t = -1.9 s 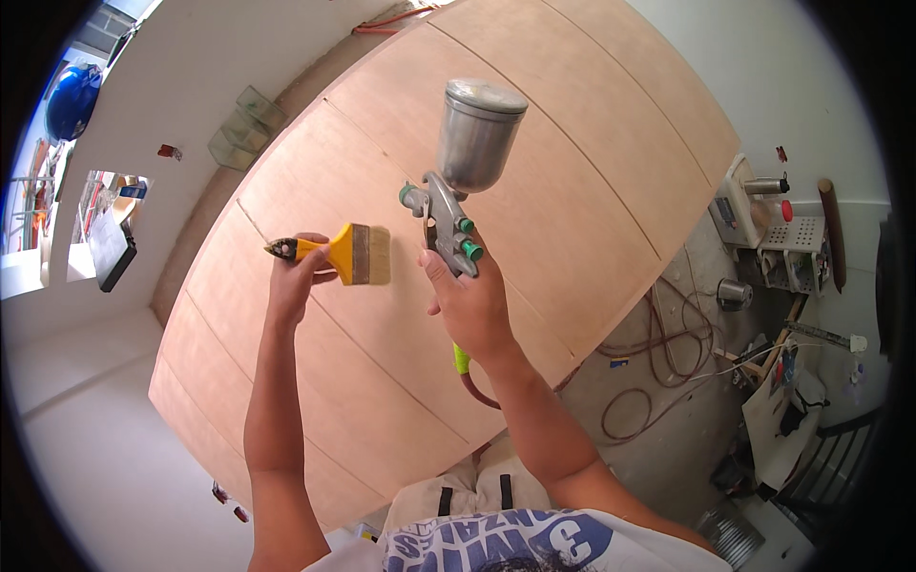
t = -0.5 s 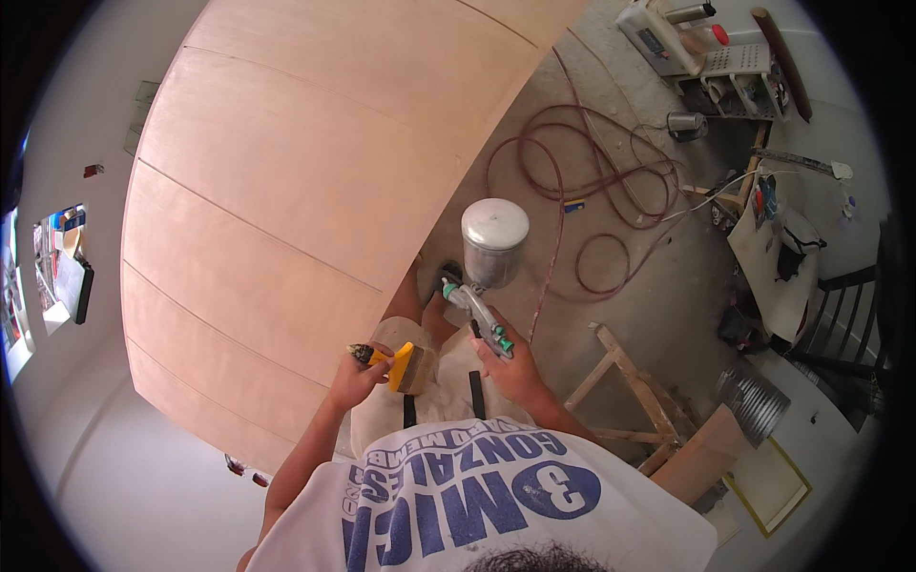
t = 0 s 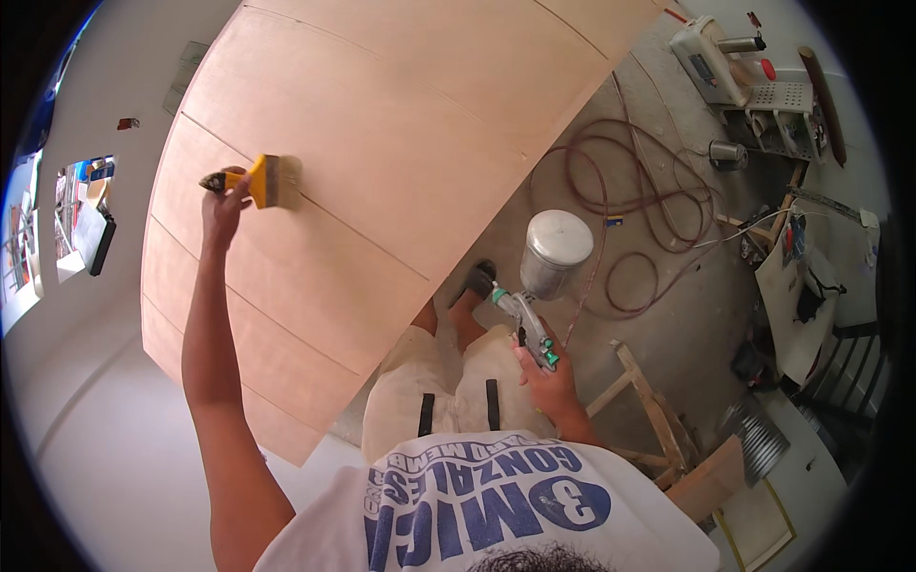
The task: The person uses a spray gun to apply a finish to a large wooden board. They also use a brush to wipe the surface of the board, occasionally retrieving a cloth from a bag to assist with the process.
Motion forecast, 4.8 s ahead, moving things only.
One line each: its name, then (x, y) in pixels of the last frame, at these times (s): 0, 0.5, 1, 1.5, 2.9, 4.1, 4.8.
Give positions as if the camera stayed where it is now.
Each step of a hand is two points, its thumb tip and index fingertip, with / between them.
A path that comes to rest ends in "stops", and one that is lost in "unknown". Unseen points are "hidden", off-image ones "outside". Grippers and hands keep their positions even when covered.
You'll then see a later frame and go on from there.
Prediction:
silver spray gun with cup: (537, 296) (537, 291) (522, 289) (517, 251) (592, 305) (509, 296) (481, 345)
yellow paintbrush: (258, 182) (376, 286) (423, 259) (170, 42) (525, 301) (306, 229) (408, 403)
long red air hose: (637, 186) (613, 190) (633, 189) (606, 150) (577, 173) (577, 180) (616, 267)
left hand: (253, 180)/(252, 176) (371, 284)/(366, 285) (402, 244)/(402, 240) (182, 39)/(177, 36) (507, 325)/(514, 310) (325, 266)/(322, 251) (404, 402)/(403, 399)
right hand: (518, 353)/(528, 318) (515, 351)/(528, 313) (502, 348)/(507, 327) (485, 309)/(492, 292) (539, 365)/(549, 340) (479, 354)/(487, 329) (465, 396)/(475, 363)

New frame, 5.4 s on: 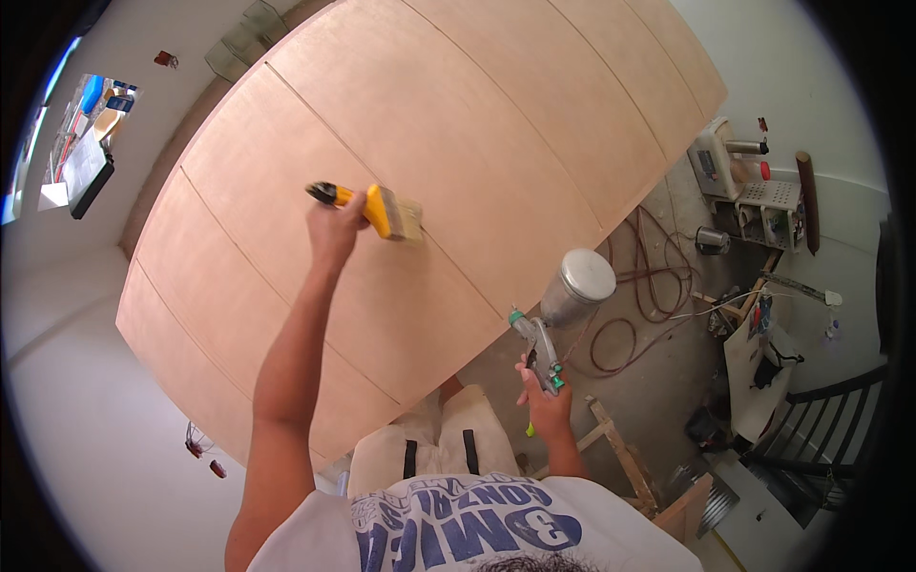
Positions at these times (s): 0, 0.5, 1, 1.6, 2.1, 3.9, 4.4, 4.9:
silver spray gun with cup: (551, 325) (532, 295) (529, 295) (510, 324) (496, 222) (286, 43) (495, 282) (553, 394)
yellow paintbrush: (374, 207) (259, 55) (200, 60) (228, 173) (454, 414) (494, 416) (481, 426) (477, 333)
long red air hose: (651, 272) (620, 224) (624, 243) (633, 255) (612, 243) (403, 281) (621, 305) (657, 328)
left hand: (362, 191)/(363, 200) (252, 40)/(242, 47) (207, 51)/(192, 56) (214, 166)/(215, 170) (488, 409)/(498, 411) (517, 392)/(526, 394) (483, 400)/(492, 406) (470, 325)/(466, 317)
right hand: (525, 372)/(527, 358) (502, 343)/(507, 327) (501, 347)/(507, 332) (483, 364)/(494, 346) (458, 300)/(465, 270) (273, 77)/(279, 63) (488, 337)/(496, 303) (530, 431)/(536, 412)

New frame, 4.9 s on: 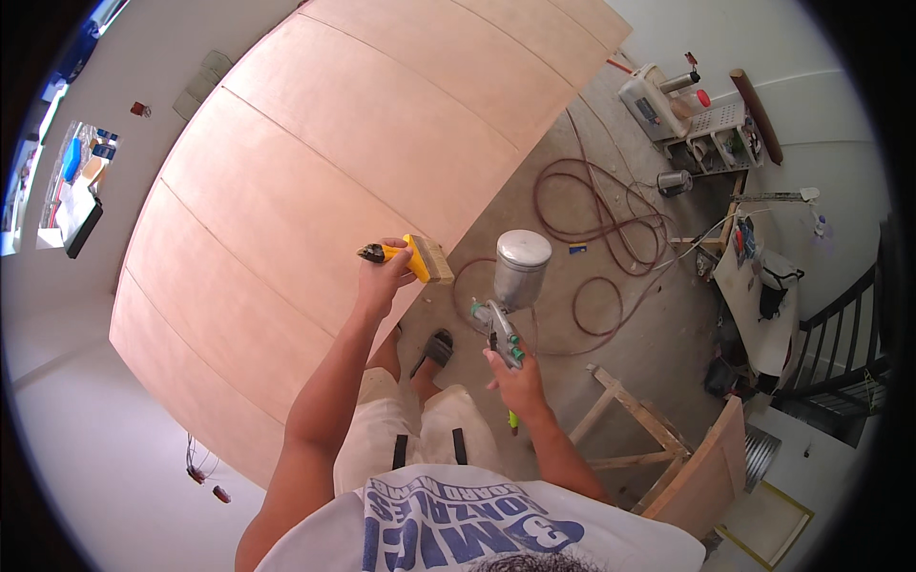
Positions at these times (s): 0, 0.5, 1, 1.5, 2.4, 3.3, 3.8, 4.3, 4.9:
silver spray gun with cup: (507, 310) (465, 259) (462, 241) (506, 300) (383, 366) (178, 200) (242, 203) (449, 401) (485, 369)
yellow paintbrush: (414, 259) (229, 112) (225, 74) (448, 406) (354, 424) (377, 428) (370, 444) (321, 391) (354, 198)
long red air hose: (594, 214) (542, 157) (542, 150) (555, 189) (523, 268) (265, 342) (321, 379) (558, 269) (571, 238)
left hand: (403, 249)/(402, 246) (225, 99)/(225, 103) (231, 79)/(229, 74) (441, 416)/(447, 406) (354, 425)/(353, 422) (372, 415)/(400, 403) (368, 434)/(392, 417) (314, 378)/(327, 375) (350, 194)/(353, 184)
right hand: (490, 354)/(496, 336) (446, 312)/(460, 283) (435, 293)/(447, 269) (481, 351)/(487, 333) (380, 409)/(386, 379) (176, 233)/(183, 220) (236, 245)/(246, 239) (428, 445)/(435, 429) (455, 408)/(464, 391)

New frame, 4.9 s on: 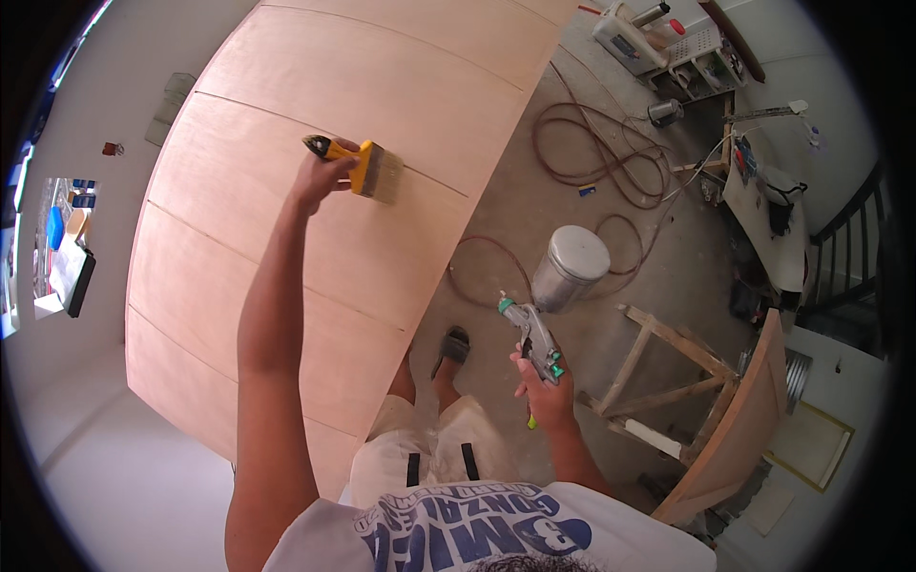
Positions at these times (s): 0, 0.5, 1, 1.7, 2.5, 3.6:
silver spray gun with cup: (544, 312) (533, 288) (502, 321) (476, 315) (462, 293) (457, 280)
yellow paintbrush: (359, 164) (309, 169) (165, 227) (121, 200) (145, 117) (163, 99)
long red air hose: (601, 157) (553, 128) (559, 130) (536, 137) (528, 117) (529, 116)
left hand: (354, 161)/(355, 151) (299, 169)/(301, 161) (178, 227)/(178, 221) (130, 196)/(127, 192) (151, 108)/(150, 103) (157, 101)/(155, 99)
right hand: (523, 362)/(526, 342) (508, 335)/(513, 319) (489, 371)/(490, 350) (468, 367)/(467, 343) (455, 346)/(453, 327) (453, 344)/(453, 310)

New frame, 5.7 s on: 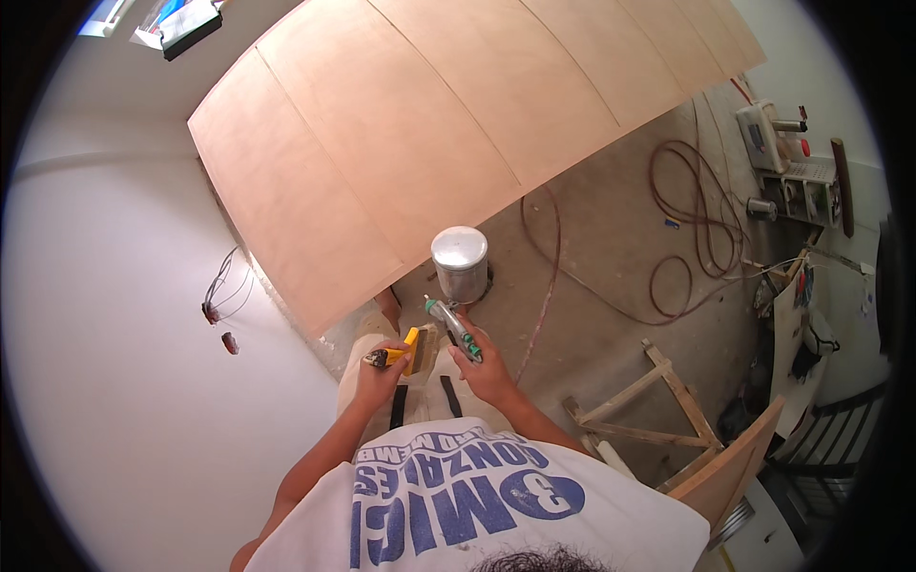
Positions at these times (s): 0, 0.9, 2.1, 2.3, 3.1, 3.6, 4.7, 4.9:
silver spray gun with cup: (457, 303) (359, 157) (345, 92) (445, 242) (321, 147) (260, 40) (466, 343) (485, 338)
yellow paintbrush: (408, 352) (394, 393) (390, 395) (377, 391) (356, 392) (318, 339) (342, 275) (432, 218)
long red air hose: (694, 214) (383, 335) (388, 315) (406, 389) (327, 328) (261, 192) (664, 250) (678, 263)
left hand: (408, 358)/(405, 351) (400, 394)/(429, 394) (392, 396)/(420, 385) (379, 391)/(399, 384) (354, 393)/(383, 393) (308, 339)/(353, 329) (339, 263)/(349, 262) (434, 213)/(437, 201)
right hand: (452, 350)/(457, 317) (332, 195)/(350, 188) (328, 132)/(343, 133) (414, 285)/(424, 279) (295, 184)/(312, 179) (247, 62)/(259, 54) (431, 375)/(444, 360) (445, 368)/(456, 354)

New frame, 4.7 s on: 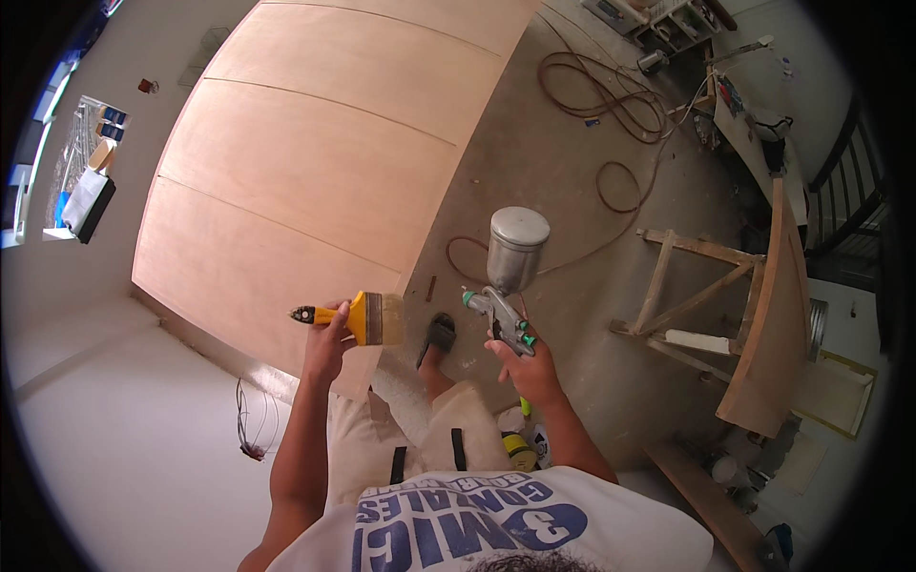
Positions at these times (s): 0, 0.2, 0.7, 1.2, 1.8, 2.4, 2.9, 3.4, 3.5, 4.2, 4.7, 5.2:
silver spray gun with cup: (505, 293) (517, 279) (510, 242) (503, 251) (502, 255) (517, 261) (498, 268) (505, 259) (509, 262) (500, 282) (456, 297) (450, 306)
yellow paintbrush: (353, 317) (402, 213) (273, 92) (253, 70) (199, 117) (407, 178) (168, 133) (381, 198) (373, 203) (372, 217) (172, 170) (225, 202)
long red air hose: (601, 100) (618, 105) (552, 63) (534, 48) (543, 45) (455, 246) (541, 60) (454, 220) (453, 222) (449, 221) (409, 238) (426, 251)
left hand: (344, 306)/(352, 304) (401, 204)/(397, 198) (277, 85)/(276, 82) (254, 64)/(256, 60) (200, 111)/(200, 107) (408, 170)/(411, 171) (168, 125)/(165, 125) (378, 192)/(380, 189) (373, 201)/(375, 197) (370, 217)/(370, 213) (170, 162)/(171, 160) (223, 207)/(222, 197)
right hand: (496, 343)/(497, 324) (503, 329)/(503, 313) (489, 296)/(491, 279) (472, 300)/(479, 282) (471, 304)/(476, 285) (484, 297)/(490, 288) (478, 312)/(482, 297) (476, 303)/(483, 284) (479, 306)/(489, 286) (484, 326)/(488, 309) (427, 343)/(435, 325) (425, 344)/(436, 332)

